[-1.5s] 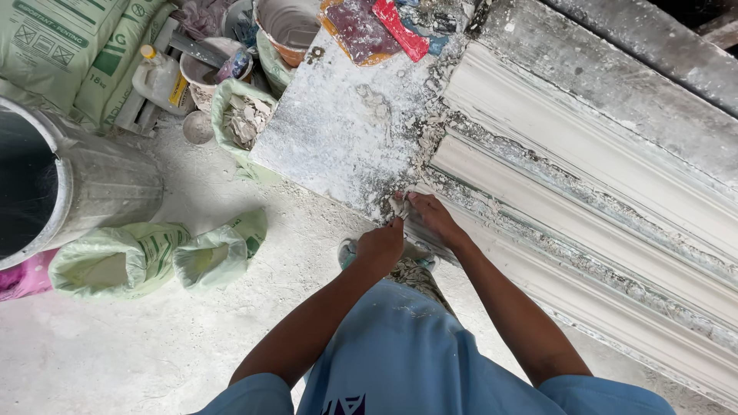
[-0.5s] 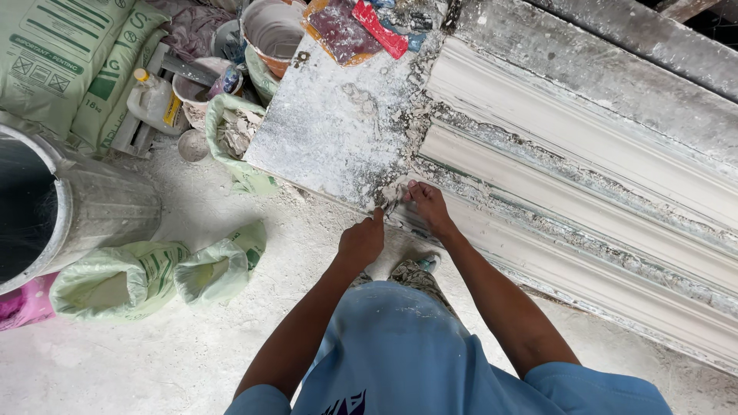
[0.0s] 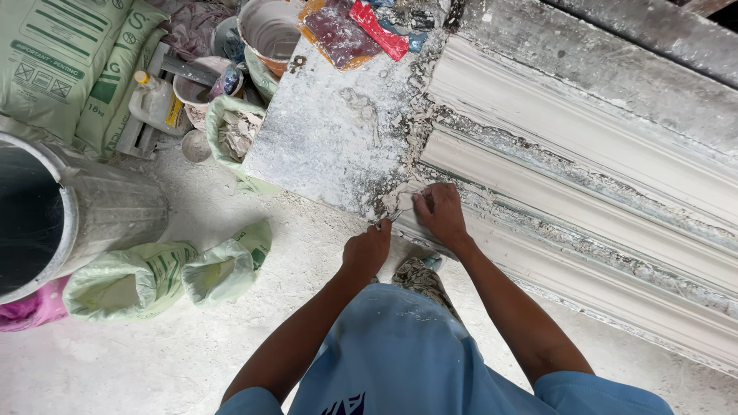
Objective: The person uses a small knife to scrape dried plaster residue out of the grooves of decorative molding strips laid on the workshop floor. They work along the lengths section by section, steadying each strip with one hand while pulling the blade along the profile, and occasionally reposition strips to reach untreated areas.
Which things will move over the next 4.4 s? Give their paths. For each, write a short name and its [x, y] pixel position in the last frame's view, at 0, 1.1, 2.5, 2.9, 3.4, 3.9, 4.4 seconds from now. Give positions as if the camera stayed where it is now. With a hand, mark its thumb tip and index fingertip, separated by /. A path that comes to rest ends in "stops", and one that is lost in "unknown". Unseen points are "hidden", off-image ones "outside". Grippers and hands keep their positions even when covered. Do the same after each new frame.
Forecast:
small putty knife with purple and yellow handle: [389, 220] [390, 213] [388, 203] [374, 217] [368, 205] [384, 206] [399, 208]
left hand: [382, 238]/[381, 223] [383, 225]/[381, 219] [388, 216]/[385, 213] [378, 211]/[375, 209] [373, 207]/[364, 203] [373, 220]/[374, 210] [392, 215]/[387, 207]
right hand: [413, 196]/[425, 196] [410, 198]/[410, 192] [406, 195]/[406, 189] [405, 194]/[406, 188] [402, 199]/[414, 202] stops

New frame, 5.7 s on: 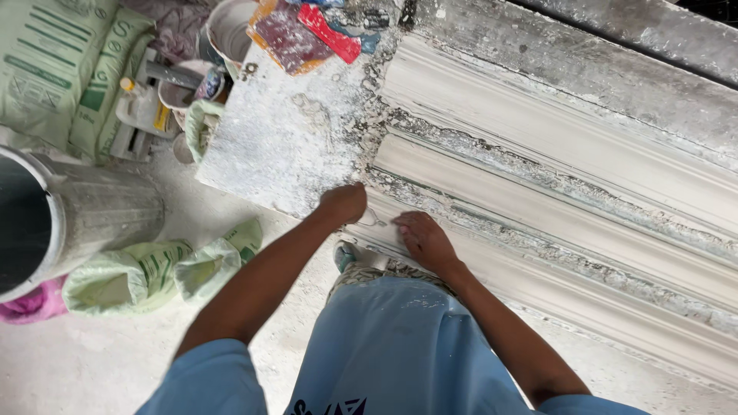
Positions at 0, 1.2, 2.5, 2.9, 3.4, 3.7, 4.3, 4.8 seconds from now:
small putty knife with purple and yellow handle: hidden [335, 211] [451, 232] [434, 225] [451, 217] [400, 211] [405, 215] [473, 243]
long white plaster molding strip: [553, 289] [553, 289] [553, 289] [553, 289] [553, 289] [553, 289] [570, 297] [569, 307]
left hand: [352, 204]/[353, 195] [328, 196]/[326, 189] [421, 229]/[412, 220] [398, 220]/[391, 214] [438, 239]/[420, 218] [402, 229]/[406, 223] [371, 204]/[394, 203] [445, 230]/[467, 231]
right hand: [403, 228]/[396, 220] [402, 213]/[404, 211] [454, 242]/[441, 221] [435, 234]/[423, 214] [455, 239]/[457, 213] [423, 277]/[428, 244] [503, 289]/[565, 309] [501, 291]/[561, 312]

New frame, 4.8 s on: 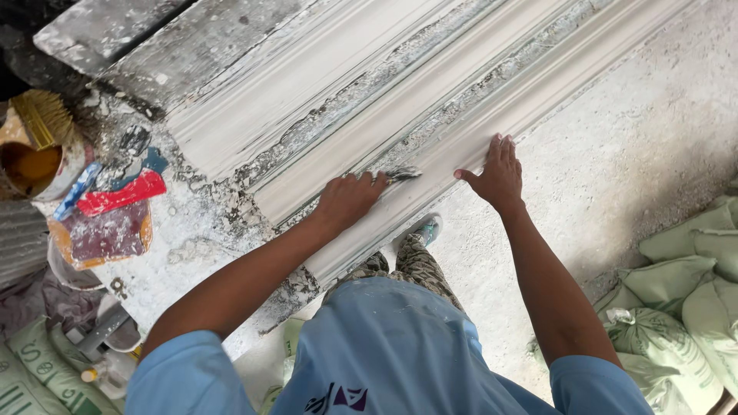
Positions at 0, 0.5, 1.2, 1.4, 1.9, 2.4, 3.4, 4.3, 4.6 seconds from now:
small putty knife with purple and yellow handle: [393, 176] [464, 124] [556, 48] [539, 62] outside outside outside outside outside
long white plaster molding strip: [496, 129] [502, 124] [604, 52] [604, 52] [604, 52] [604, 52] outside outside outside
left hand: [367, 193]/[379, 174] [441, 134]/[447, 124] [536, 59]/[539, 46] [512, 75]/[524, 58] outside outside outside outside outside
right hand: [452, 174]/[500, 133] [447, 173]/[497, 132] [524, 140]/[512, 122] [602, 69]/[621, 45] [606, 62]/[615, 47] outside outside outside outside

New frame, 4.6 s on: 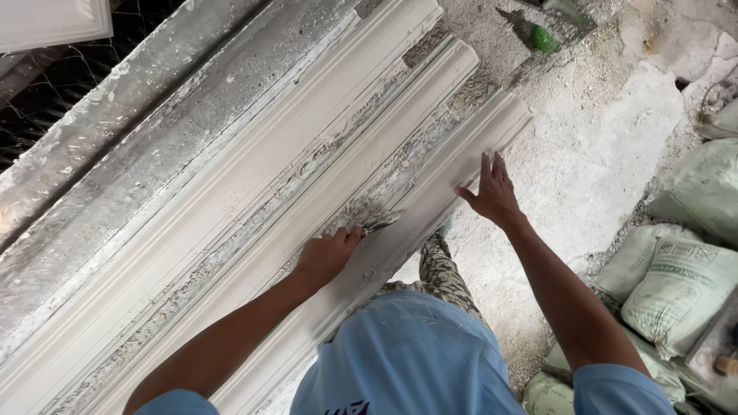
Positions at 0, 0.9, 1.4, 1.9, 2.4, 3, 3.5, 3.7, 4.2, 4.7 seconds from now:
small putty knife with purple and yellow handle: [375, 225] [420, 169] [429, 157] [442, 150] [469, 124] [498, 106] [450, 156] [390, 212] [290, 413] outside
long white plaster molding strip: [369, 263] [392, 244] [397, 235] [411, 222] [417, 218] [422, 213] [350, 278] outside stops
left hand: [345, 249]/[353, 228] [392, 190]/[402, 167] [404, 180]/[409, 161] [416, 171]/[423, 151] [444, 142]/[452, 125] [480, 116]/[480, 106] [445, 169]/[440, 170] [382, 236]/[391, 239] outside outside
right hand: [455, 193]/[483, 156] [493, 139]/[505, 106] [492, 143]/[501, 108] [492, 141]/[501, 107] [492, 144]/[502, 111] [493, 145]/[503, 112] [495, 140]/[498, 103] [460, 99]/[464, 73] [313, 322]/[303, 313] outside

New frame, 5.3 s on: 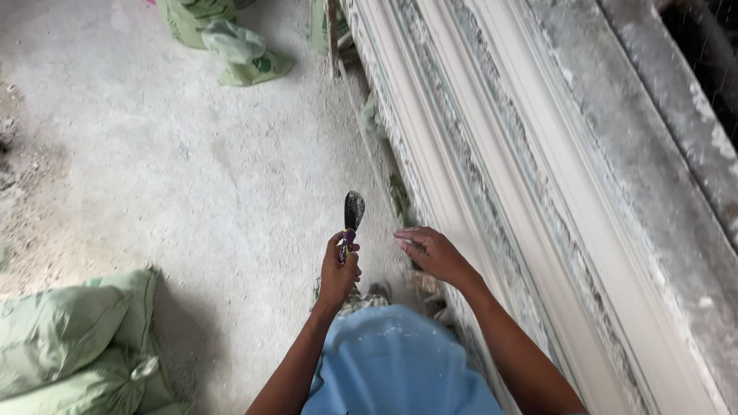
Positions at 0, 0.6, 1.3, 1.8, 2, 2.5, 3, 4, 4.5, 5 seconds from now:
small putty knife with purple and yellow handle: [351, 226] [376, 77] [388, 84] [383, 78] [381, 76] [364, 33] [367, 45] [351, 45] [369, 53] [371, 56]
left hand: [354, 254]/[348, 233] [386, 100]/[372, 79] [401, 108]/[381, 94] [398, 103]/[381, 93] [388, 94]/[374, 84] [372, 64]/[364, 49] [369, 52]/[362, 35] [330, 49]/[341, 42] [351, 42]/[361, 54] [352, 47]/[363, 59]
right hand: [403, 245]/[399, 239] [410, 110]/[407, 106] [398, 102]/[402, 86] [396, 104]/[401, 85] [395, 99]/[400, 82] [395, 101]/[400, 85] [394, 101]/[400, 85] [392, 100]/[397, 85] [402, 137]/[416, 130] [408, 201]/[436, 214]

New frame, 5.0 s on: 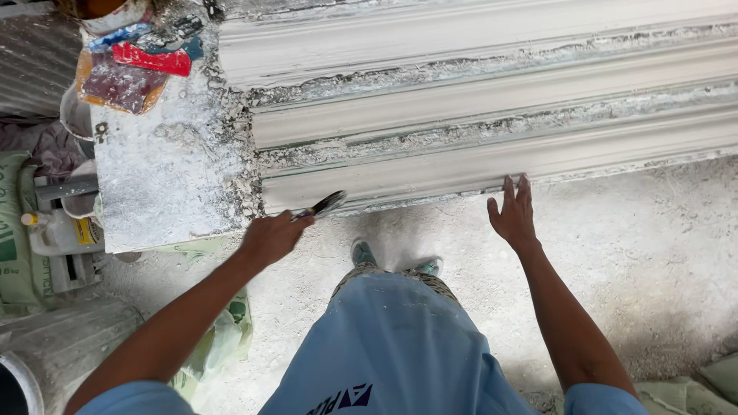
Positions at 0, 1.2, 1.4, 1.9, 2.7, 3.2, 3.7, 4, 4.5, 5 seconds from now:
small putty knife with purple and yellow handle: [317, 209] [402, 194] [396, 197] [395, 196] [472, 181] [486, 181] [521, 180] [562, 177] [583, 171] [628, 156]
left hand: [304, 229]/[318, 218] [386, 214]/[397, 206] [380, 217]/[391, 207] [379, 214]/[390, 206] [454, 197]/[460, 189] [473, 202]/[479, 192] [505, 206]/[513, 193] [545, 198]/[555, 186] [567, 189]/[575, 179] [602, 176]/[611, 167]
right hand: [488, 197]/[508, 171] [500, 202]/[504, 174] [497, 197]/[504, 171] [500, 207]/[518, 172] [610, 173]/[637, 152] [614, 183]/[632, 152] [625, 185]/[632, 159] [631, 185]/[634, 161] [622, 186]/[629, 162] [698, 168]/[715, 144]

